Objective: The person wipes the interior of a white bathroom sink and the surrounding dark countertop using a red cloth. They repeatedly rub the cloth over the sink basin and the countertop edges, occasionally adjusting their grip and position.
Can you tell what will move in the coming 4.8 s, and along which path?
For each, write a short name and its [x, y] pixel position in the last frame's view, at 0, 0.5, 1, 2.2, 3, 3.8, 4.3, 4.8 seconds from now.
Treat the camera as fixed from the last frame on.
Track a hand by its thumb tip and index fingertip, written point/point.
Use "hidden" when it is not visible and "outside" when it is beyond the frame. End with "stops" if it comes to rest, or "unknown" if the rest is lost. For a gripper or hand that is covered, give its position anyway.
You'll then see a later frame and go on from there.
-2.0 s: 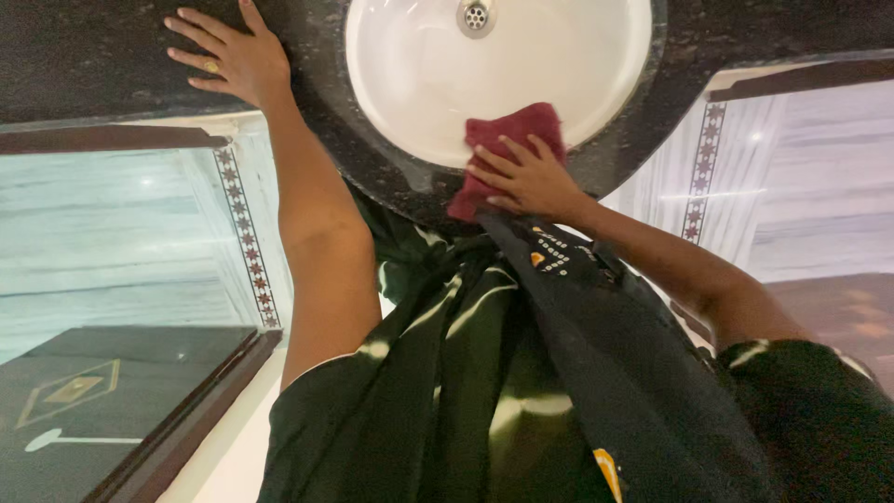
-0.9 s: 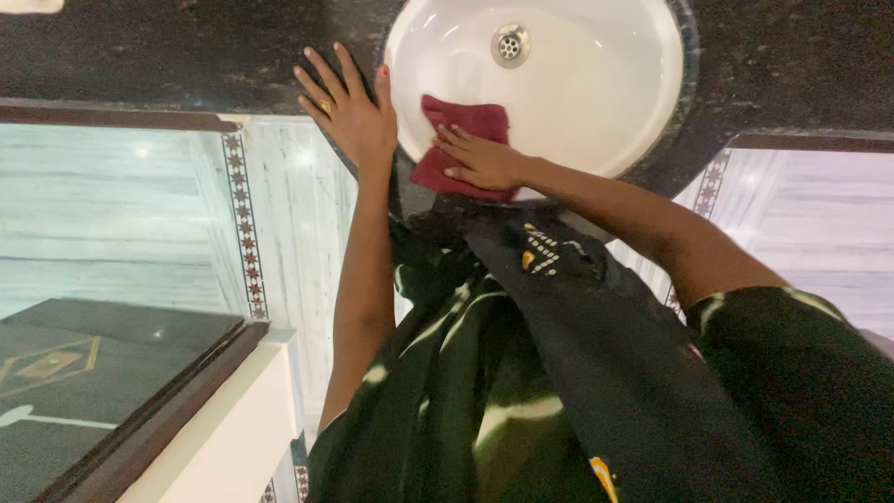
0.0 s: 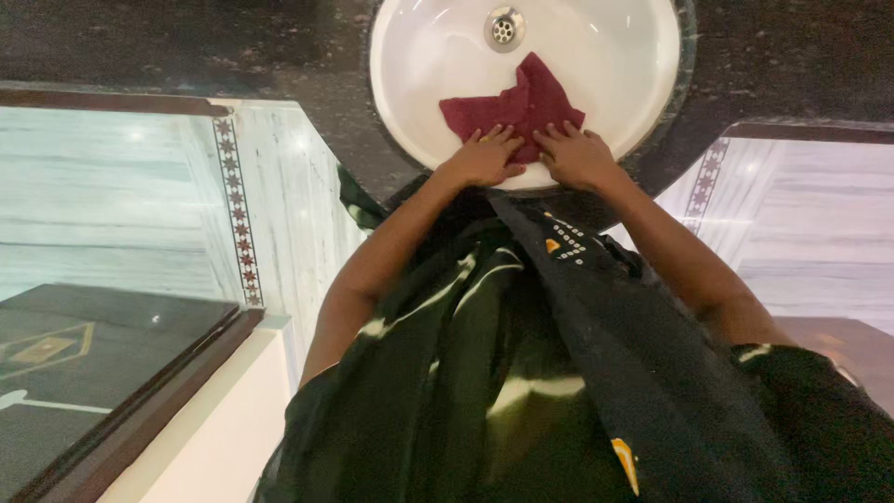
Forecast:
red cloth: [514, 112] [485, 38] [542, 124] [505, 55] [529, 46] [571, 162] [610, 138] [378, 138]
left hand: [527, 174]/[525, 140] [479, 79]/[482, 45] [535, 159]/[540, 141] [483, 96]/[484, 68] [503, 77]/[505, 63] [496, 203]/[512, 178] [374, 93]/[339, 57] [341, 83]/[307, 49]
right hand: [539, 160]/[534, 133] [503, 81]/[499, 54] [563, 141]/[579, 138] [516, 100]/[497, 65] [531, 91]/[518, 59] [603, 203]/[593, 180] [577, 183]/[596, 156] [399, 163]/[391, 140]

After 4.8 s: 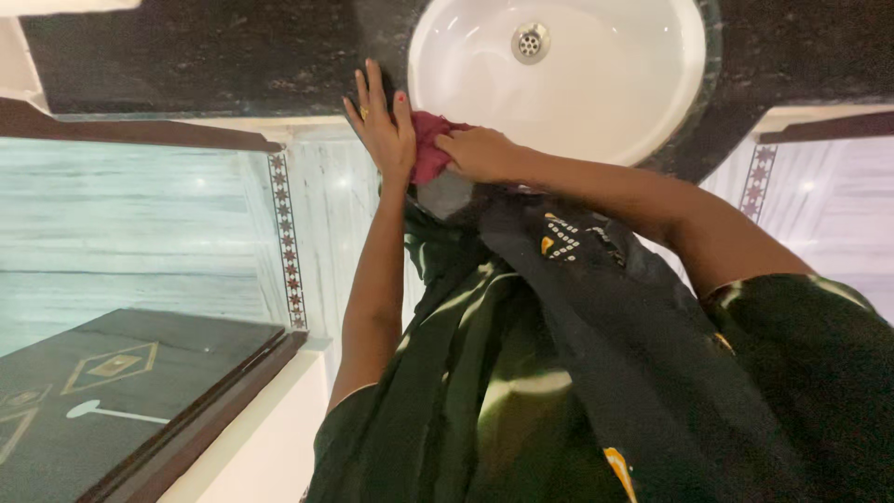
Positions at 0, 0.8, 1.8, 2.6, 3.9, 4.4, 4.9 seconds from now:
red cloth: [430, 145] [736, 53] outside [716, 142] [724, 107] [724, 64] hidden
left hand: [400, 93]/[371, 62] [419, 92]/[389, 64] [431, 84]/[394, 53] [422, 87]/[404, 69] [438, 96]/[415, 80] [450, 96]/[420, 80] [432, 102]/[392, 66]
right hand: [449, 169]/[443, 147] [765, 39]/[779, 25] [489, 27]/outside [755, 145]/[758, 121] [707, 100]/[780, 69] [718, 34]/[752, 26] unknown

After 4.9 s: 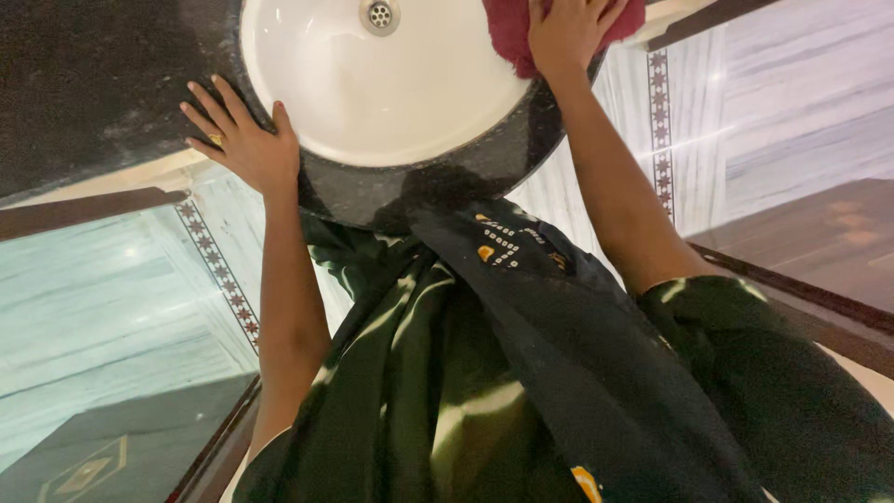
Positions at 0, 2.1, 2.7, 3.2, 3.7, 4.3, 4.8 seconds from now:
red cloth: hidden [554, 29] [559, 49] outside [552, 1] [563, 42] hidden
left hand: [278, 102]/[215, 77] [265, 102]/[220, 81] [267, 103]/[223, 80] [275, 115]/[232, 91] [271, 102]/[229, 79] [273, 104]/[231, 81] [284, 99]/[243, 74]

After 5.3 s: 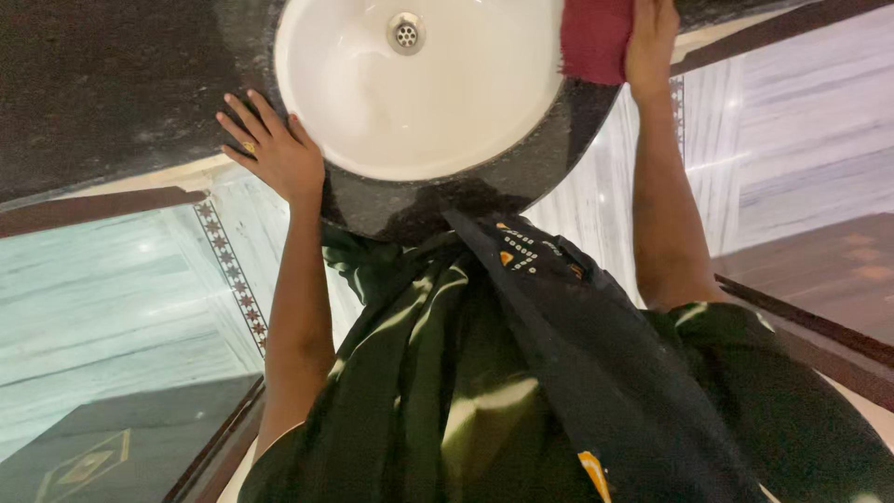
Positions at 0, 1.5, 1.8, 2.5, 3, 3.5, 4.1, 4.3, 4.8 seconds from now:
red cloth: hidden [595, 3] [578, 101] [615, 40] outside [266, 19] outside [598, 4] [594, 99]
left hand: [289, 116]/[251, 93] [305, 112]/[265, 86] [297, 116]/[255, 93] [309, 111]/[269, 86] [302, 100]/[264, 78] [298, 99]/[263, 80] [300, 103]/[264, 81] stops

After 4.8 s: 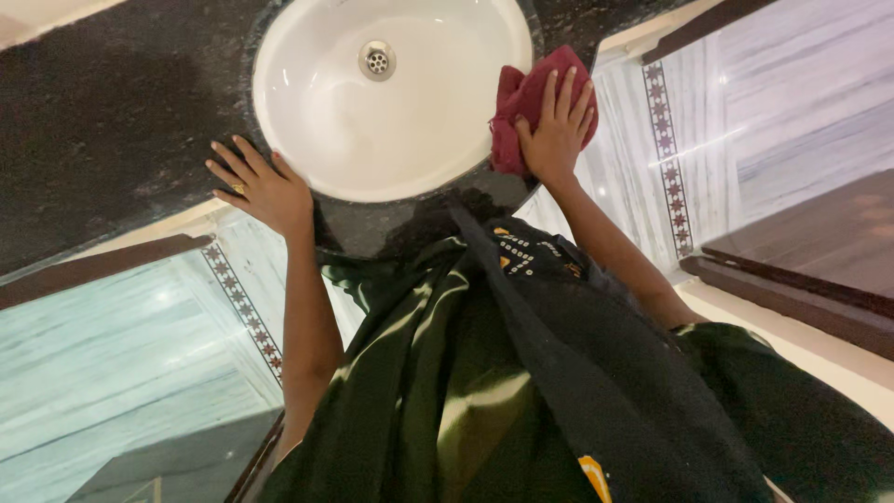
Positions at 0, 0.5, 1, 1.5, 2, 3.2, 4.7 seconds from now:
red cloth: [543, 112] outside outside [241, 119] [218, 148] [230, 150] [350, 131]
left hand: [272, 153]/[235, 137] [278, 139]/[241, 122] [273, 132]/[236, 116] [242, 140]/[198, 137] [160, 156]/[174, 149] [251, 127]/[243, 114] [378, 127]/[350, 101]
right hand: [518, 123]/[555, 74] outside outside [228, 119]/[206, 103] [325, 135]/[305, 85] [528, 116]/[542, 73] [520, 133]/[540, 94]

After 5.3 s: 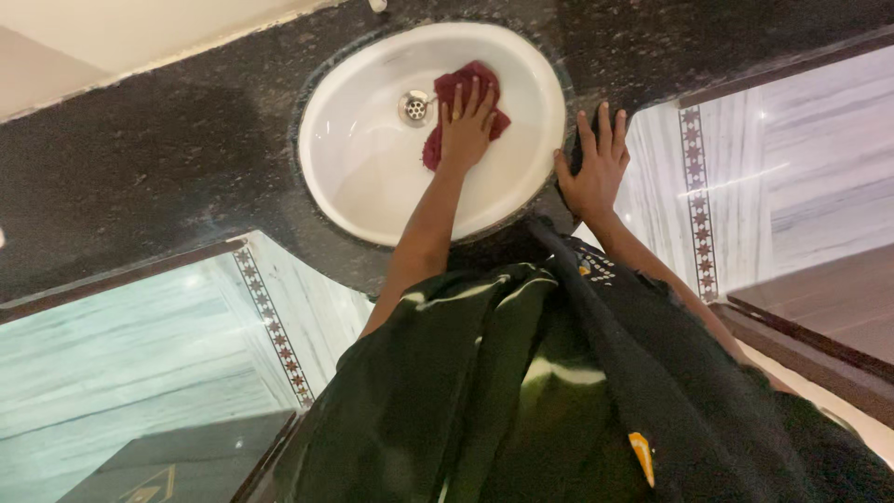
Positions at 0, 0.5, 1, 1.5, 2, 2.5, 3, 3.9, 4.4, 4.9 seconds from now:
red cloth: [465, 115] [462, 199] [323, 254] [235, 188] [174, 124] [289, 217] [253, 201] [389, 16] [544, 51] [545, 6]
left hand: [493, 116]/[492, 87] [488, 206]/[495, 183] [367, 255]/[331, 232] [287, 171]/[213, 160] [201, 81]/[135, 86] [335, 206]/[273, 189] [303, 188]/[232, 174] [425, 42]/outside [515, 41]/outside [256, 154]/[213, 148]
right hand: [558, 154]/[583, 114] [551, 151]/[570, 111] [551, 142]/[569, 101] [546, 149]/[564, 109] [543, 145]/[563, 102] [551, 139]/[569, 97] [549, 137]/[570, 94] [538, 149]/[562, 111] [550, 145]/[576, 114] [488, 24]/outside

